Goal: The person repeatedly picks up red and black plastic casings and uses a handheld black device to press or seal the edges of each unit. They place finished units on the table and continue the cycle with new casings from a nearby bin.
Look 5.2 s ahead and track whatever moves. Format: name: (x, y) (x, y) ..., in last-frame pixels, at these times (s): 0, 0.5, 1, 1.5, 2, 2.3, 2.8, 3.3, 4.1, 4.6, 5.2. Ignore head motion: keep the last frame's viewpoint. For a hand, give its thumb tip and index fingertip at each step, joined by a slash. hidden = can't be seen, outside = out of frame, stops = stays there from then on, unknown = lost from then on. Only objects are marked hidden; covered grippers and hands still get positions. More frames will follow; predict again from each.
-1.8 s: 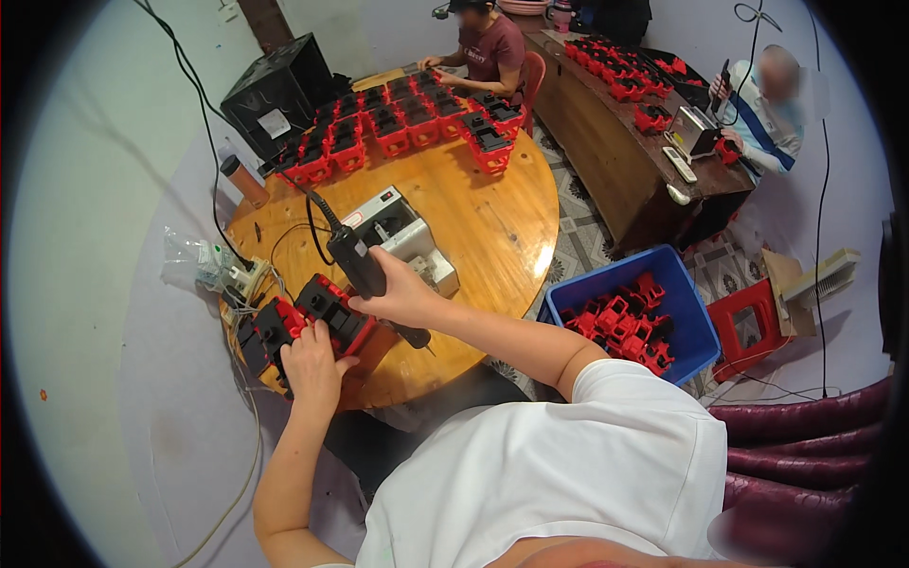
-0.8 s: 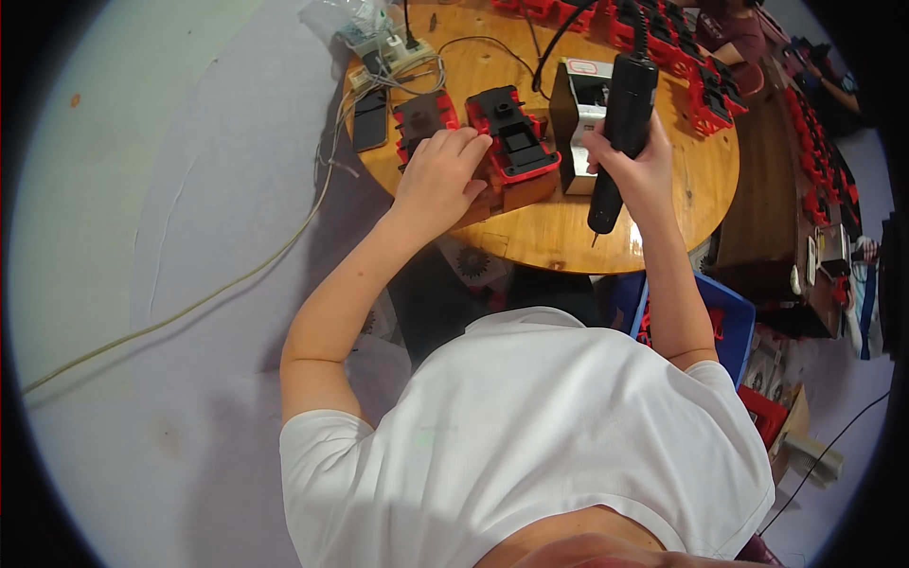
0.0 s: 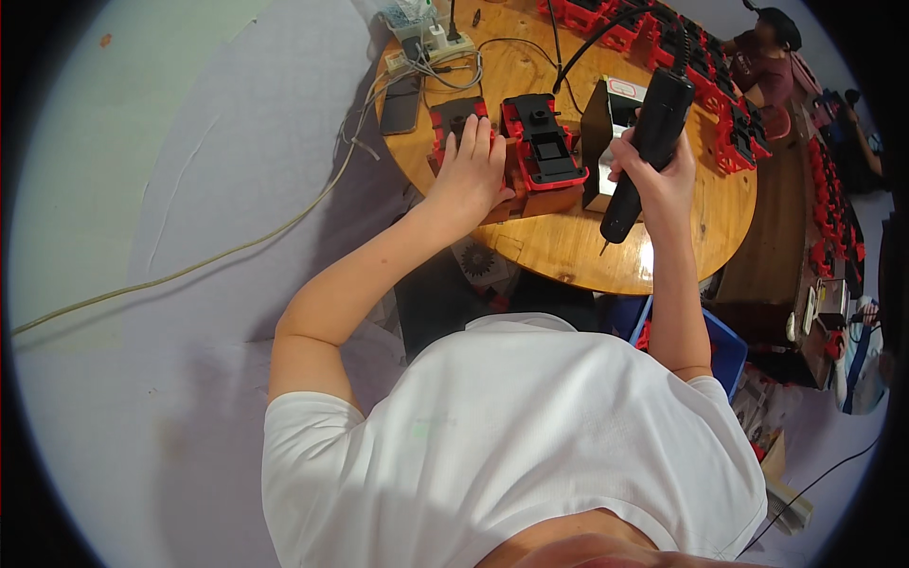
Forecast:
black electric screwdriver: (649, 149) (655, 150) (703, 168) (696, 163) (691, 160) (656, 148) (614, 131) (611, 138) (691, 170) (688, 164) (668, 161)
red and black plastic casing: (463, 139) (474, 163) stops
left hand: (507, 197)/(498, 138) (581, 137)/(550, 99) (557, 135)/(552, 95) (524, 134)/(504, 92) (524, 145)/(503, 94) (528, 149)/(503, 92) (532, 153)/(507, 95) (527, 152)/(503, 94) (525, 149)/(504, 93) (511, 124)/(490, 82) (496, 116)/(482, 95)
right hand: (612, 139)/(636, 126) (617, 144)/(640, 129) (714, 134)/(722, 121) (694, 141)/(714, 131) (689, 138)/(707, 130) (701, 103)/(693, 92) (634, 99)/(650, 74) (633, 104)/(647, 71) (697, 150)/(709, 131) (693, 149)/(708, 134) (679, 128)/(695, 114)

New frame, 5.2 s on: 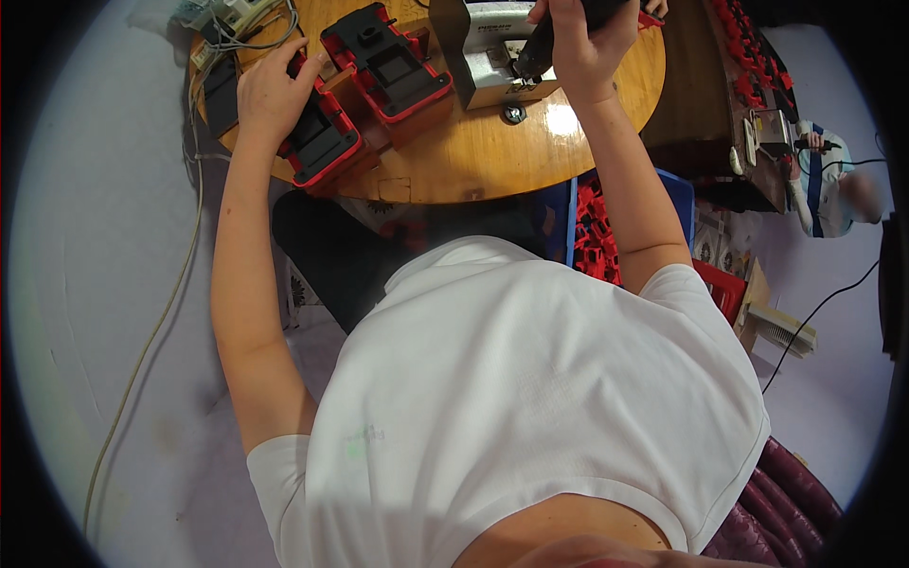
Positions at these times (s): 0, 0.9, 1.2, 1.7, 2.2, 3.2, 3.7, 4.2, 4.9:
black electric screwdriver: (557, 26) (377, 53) (406, 51) (564, 32) (514, 25) (557, 27) (388, 52) (338, 5) (284, 91)
left hand: (322, 56)/(301, 41) (322, 55)/(303, 51) (322, 53)/(298, 38) (317, 55)/(295, 43) (321, 53)/(297, 41) (323, 52)/(300, 45) (330, 53)/(303, 41) (317, 65)/(296, 57) (315, 71)/(303, 63)
right hand: outside (356, 10)/outside outside outside outside outside outside (276, 101)/(306, 16) (253, 191)/(267, 37)

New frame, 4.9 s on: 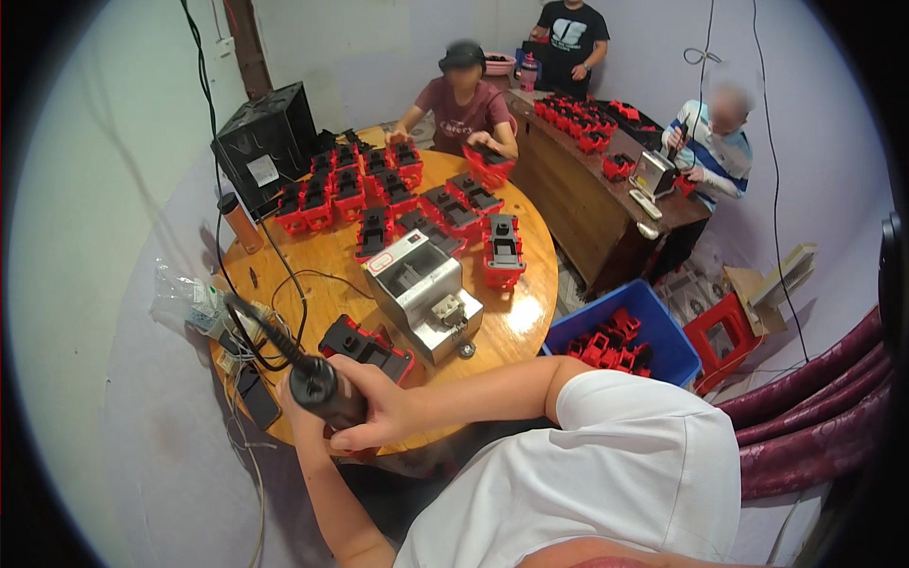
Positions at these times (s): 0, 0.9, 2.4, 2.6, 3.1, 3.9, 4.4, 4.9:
black electric screwdriver: (330, 393) (348, 397) (336, 420) stops
red and black plastic casing: hidden (338, 424) (323, 395) stops
right hand: (331, 447)/(308, 366) (351, 442)/(337, 393) (346, 453)/(336, 423) stops

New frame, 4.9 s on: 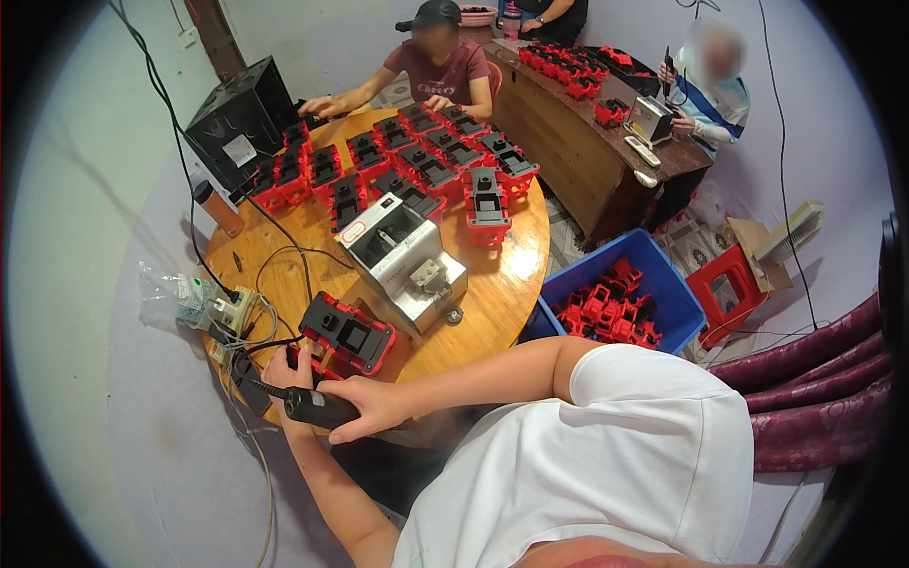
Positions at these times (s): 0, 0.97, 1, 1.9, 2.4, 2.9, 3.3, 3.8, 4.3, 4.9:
black electric screwdriver: (320, 408) (323, 406) (323, 407) (323, 407) (329, 401) (333, 403) (348, 386) (354, 363) (358, 355) (371, 287)
red and black plastic casing: (315, 378) (315, 377) (315, 378) (315, 377) (328, 383) (332, 394) (328, 396) (327, 386) stops
right hand: (335, 443)/(322, 411) (337, 442)/(325, 411) (337, 443)/(325, 411) (336, 441)/(325, 410) (343, 438)/(328, 406) (344, 439)/(330, 404) (357, 430)/(321, 382) (365, 412)/(345, 371) (365, 402)/(351, 367) (348, 320)/(334, 264)

